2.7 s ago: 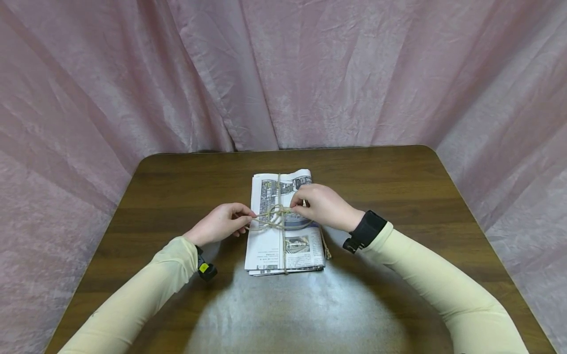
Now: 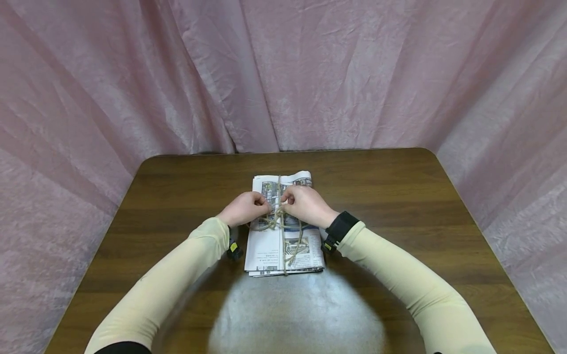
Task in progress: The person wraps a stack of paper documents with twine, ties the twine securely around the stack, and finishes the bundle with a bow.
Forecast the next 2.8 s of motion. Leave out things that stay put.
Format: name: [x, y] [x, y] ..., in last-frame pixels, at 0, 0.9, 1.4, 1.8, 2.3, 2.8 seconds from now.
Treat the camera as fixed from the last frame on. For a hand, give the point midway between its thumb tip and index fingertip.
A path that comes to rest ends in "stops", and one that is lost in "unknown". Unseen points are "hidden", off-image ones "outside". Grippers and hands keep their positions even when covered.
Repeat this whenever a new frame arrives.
left hand: [266, 209] [268, 210] [268, 207] [266, 201] [261, 205] [243, 214]

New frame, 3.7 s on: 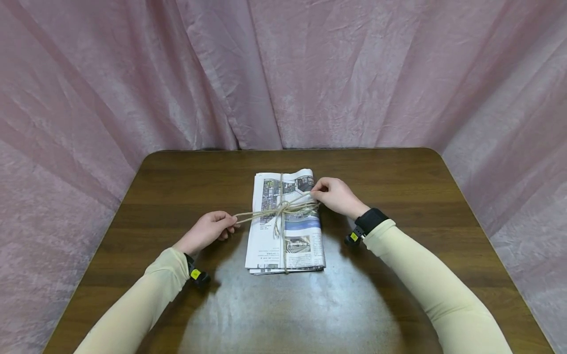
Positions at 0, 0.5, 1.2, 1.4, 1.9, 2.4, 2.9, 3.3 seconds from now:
left hand: [235, 222] [231, 223] [258, 217] [273, 222] [269, 226] [256, 249] [246, 259] [234, 228]
right hand: [308, 194] [312, 196] [316, 189] [316, 192] [317, 195] [314, 196] [308, 195] [288, 191]

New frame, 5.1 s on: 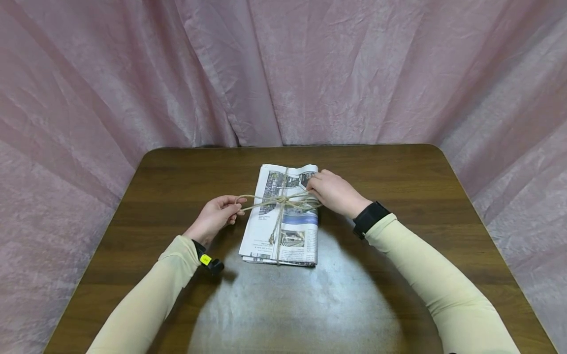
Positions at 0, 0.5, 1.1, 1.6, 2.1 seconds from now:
left hand: [241, 204] [240, 199] [235, 212] [232, 215] [236, 196]

